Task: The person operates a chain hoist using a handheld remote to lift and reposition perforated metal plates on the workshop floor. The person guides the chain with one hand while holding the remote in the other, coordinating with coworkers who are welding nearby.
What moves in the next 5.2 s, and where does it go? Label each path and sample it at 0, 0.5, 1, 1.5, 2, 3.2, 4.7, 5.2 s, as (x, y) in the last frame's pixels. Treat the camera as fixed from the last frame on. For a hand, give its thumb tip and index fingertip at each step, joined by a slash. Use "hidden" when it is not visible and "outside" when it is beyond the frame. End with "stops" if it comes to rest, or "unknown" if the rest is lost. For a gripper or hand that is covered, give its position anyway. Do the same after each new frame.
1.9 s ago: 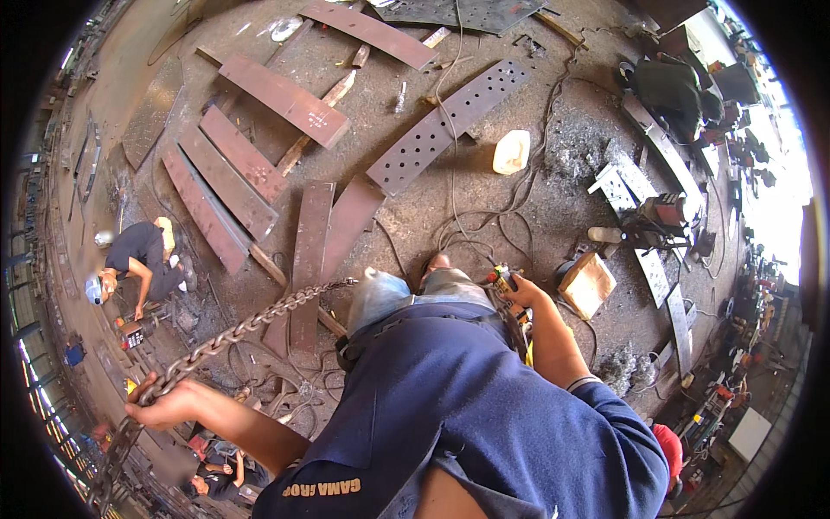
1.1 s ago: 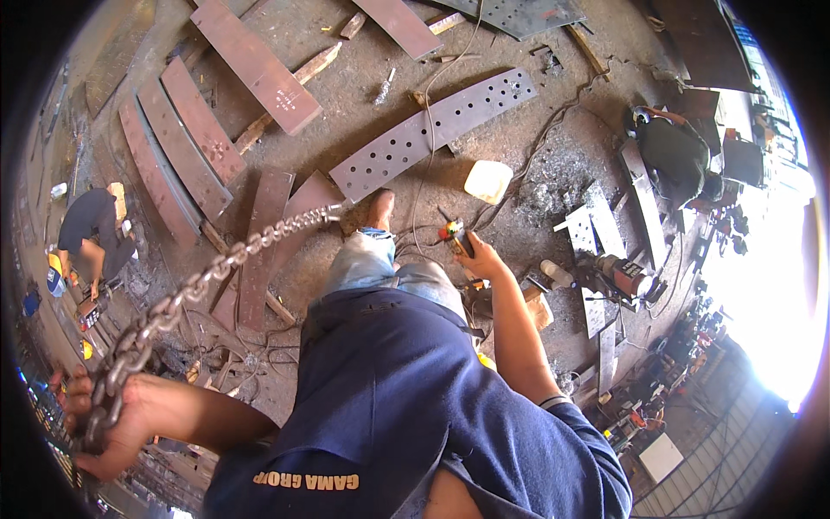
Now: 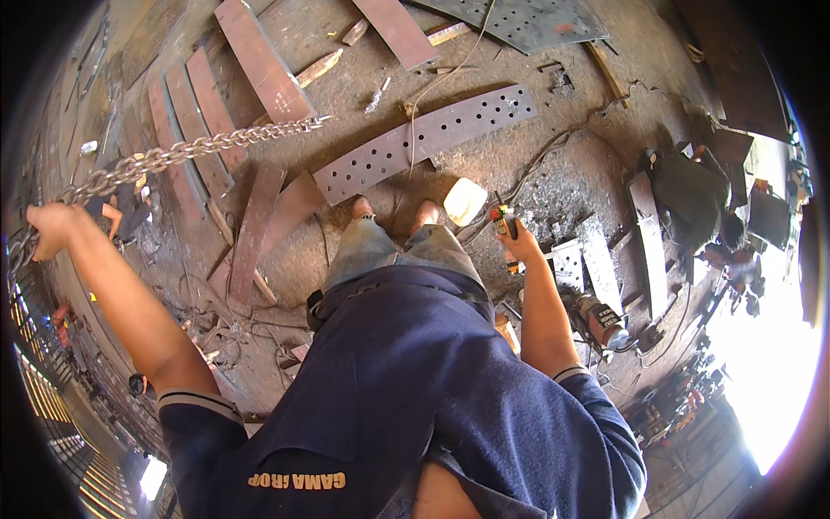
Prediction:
metal hoist chain: (143, 165) (150, 185) (162, 273) (162, 295) (161, 306) (174, 199) (196, 84) (171, 159)
yellow handheld remote control: (507, 230) (496, 236) (503, 225) (497, 231) (501, 241) (497, 241) (428, 267) (470, 262)
left hand: (32, 209)/(28, 231) (40, 216)/(32, 244) (71, 318)/(67, 336) (78, 347)/(79, 362) (86, 345)/(85, 363) (71, 205)/(58, 229) (123, 95)/(103, 101) (85, 148)/(86, 166)
right hand: (498, 238)/(512, 221) (487, 246)/(499, 226) (494, 235)/(503, 215) (488, 240)/(501, 222) (492, 250)/(506, 237) (486, 248)/(502, 239) (414, 273)/(434, 266) (458, 265)/(474, 264)

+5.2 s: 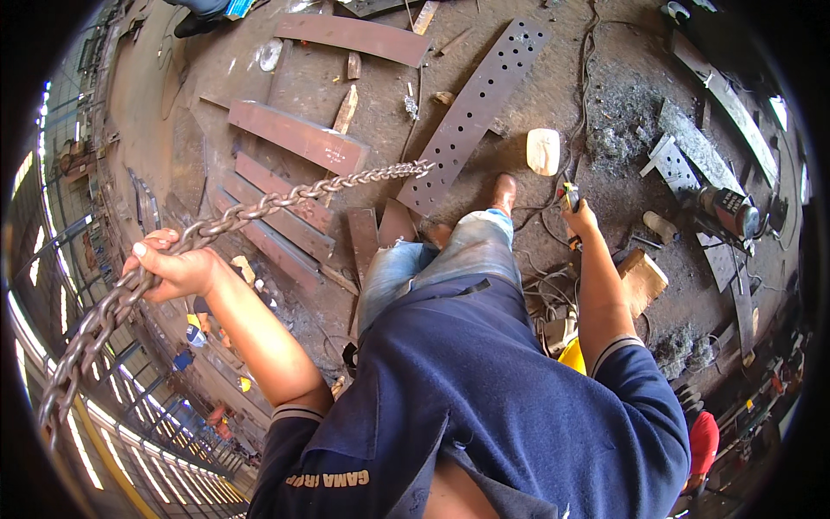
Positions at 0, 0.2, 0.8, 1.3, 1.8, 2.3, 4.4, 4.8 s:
metal hoist chain: (214, 228) (219, 227) (217, 213) (180, 324) (268, 463) stops
yellow handheld remote control: (572, 205) (559, 223) (556, 209) (507, 237) (428, 215) hidden (563, 202) hidden
left hand: (133, 243)/(142, 256) (135, 245)/(145, 258) (144, 243)/(148, 253) (268, 255)/(226, 230) (347, 342)/(352, 342) (386, 339)/(387, 338) (374, 325)/(375, 324) (368, 330)/(371, 329)
right hand: (562, 213)/(577, 205) (551, 233)/(565, 221) (548, 224)/(565, 212) (491, 247)/(517, 229) (427, 224)/(430, 207) (437, 234)/(450, 223) (554, 219)/(579, 206) (517, 198)/(531, 188)

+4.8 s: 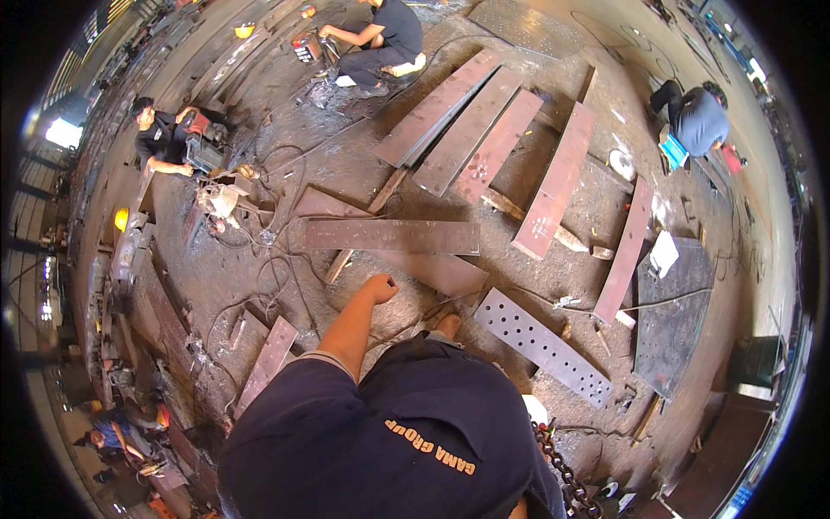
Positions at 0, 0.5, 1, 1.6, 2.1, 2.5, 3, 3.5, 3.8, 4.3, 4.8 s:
yellow handheld remote control: hidden hidden hidden hidden hidden hidden hidden hidden (359, 213) (330, 253) (194, 215)
left hand: (398, 290)/(391, 286) (394, 320)/(386, 318) (396, 388)/(390, 386) (353, 349)/(350, 350) (308, 334)/(306, 336) (319, 349)/(317, 351) (315, 375)/(316, 378) (280, 338)/(282, 340) (270, 322)/(273, 326) (225, 322)/(228, 324) (186, 231)/(194, 220)
right hand: (537, 432)/(539, 437) (547, 412)/(549, 414) (571, 399)/(573, 402) (562, 368)/(572, 372) (580, 314)/(597, 315) (609, 255)/(632, 251) (502, 265)/(525, 253) (409, 261)/(424, 251) (345, 224)/(368, 212) (323, 265)/(334, 236) (191, 225)/(199, 207)

